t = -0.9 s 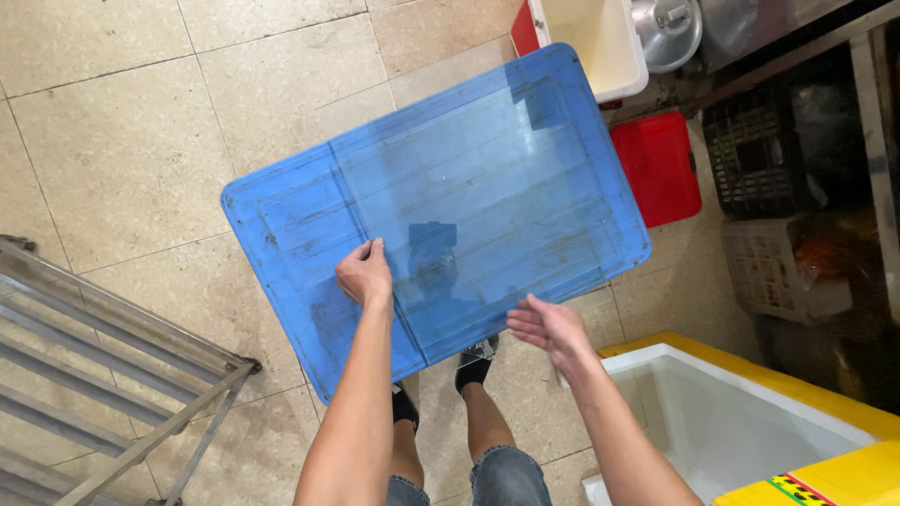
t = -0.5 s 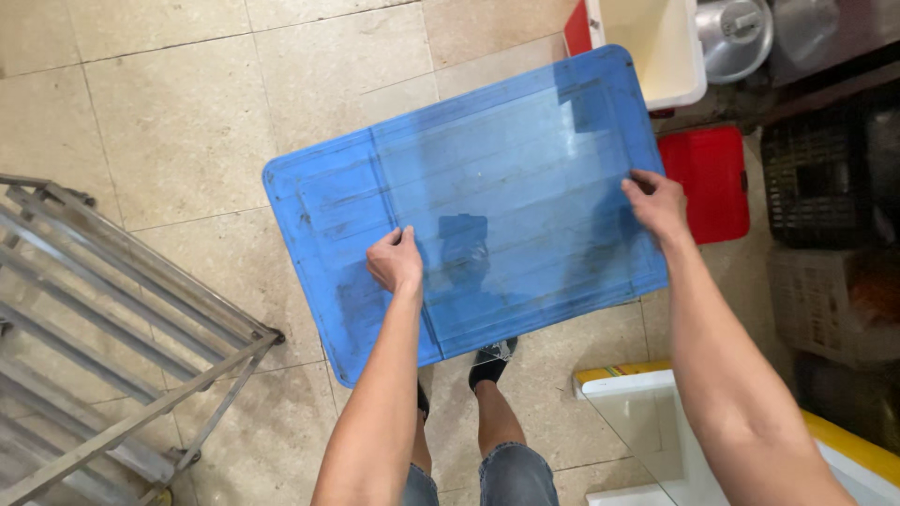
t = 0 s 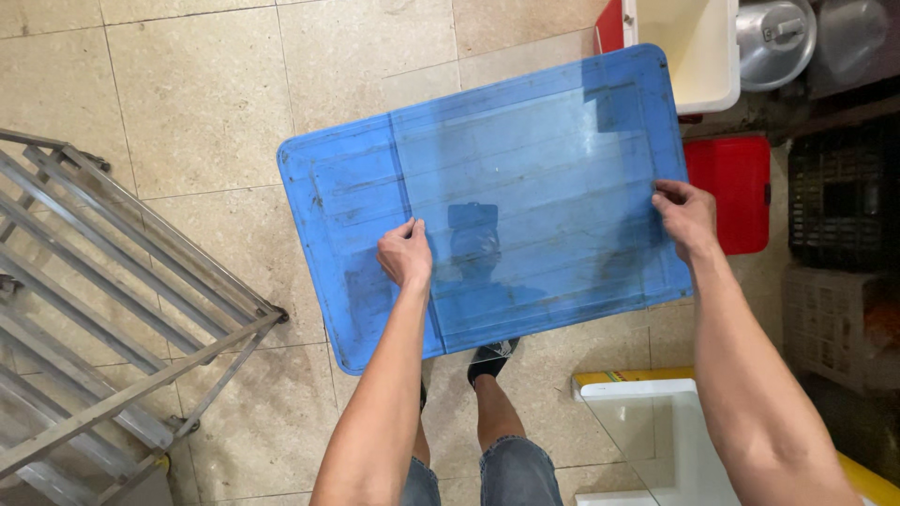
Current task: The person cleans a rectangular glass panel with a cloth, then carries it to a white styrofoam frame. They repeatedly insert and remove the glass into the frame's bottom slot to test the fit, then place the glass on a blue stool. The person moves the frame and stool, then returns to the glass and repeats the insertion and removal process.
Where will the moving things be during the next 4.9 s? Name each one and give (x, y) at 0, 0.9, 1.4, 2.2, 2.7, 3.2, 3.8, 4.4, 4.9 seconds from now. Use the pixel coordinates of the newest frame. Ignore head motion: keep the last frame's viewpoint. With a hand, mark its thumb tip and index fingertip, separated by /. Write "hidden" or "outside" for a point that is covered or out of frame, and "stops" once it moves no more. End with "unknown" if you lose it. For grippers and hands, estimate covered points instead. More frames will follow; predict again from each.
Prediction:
left hand: (419, 220)/(409, 218) (295, 280)/(291, 257) outside unknown
right hand: (653, 196)/(655, 182) (440, 272)/(435, 285) outside outside unknown

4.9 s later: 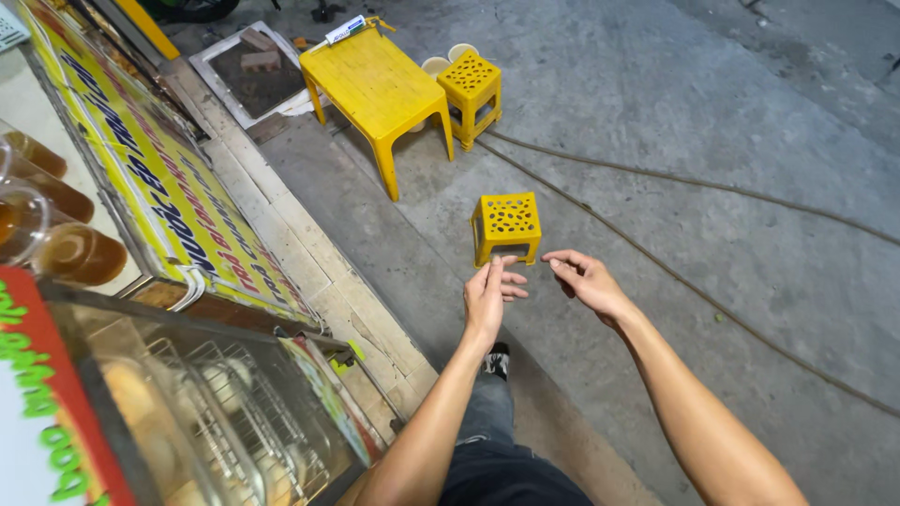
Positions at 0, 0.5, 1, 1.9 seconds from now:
left hand: (495, 260)/(513, 261) (506, 156)/(507, 157) (525, 92)/(531, 98) (423, 27)/(418, 33)
right hand: (553, 264)/(544, 262) (608, 108)/(600, 111) (581, 34)/(573, 41) (406, 23)/(401, 21)

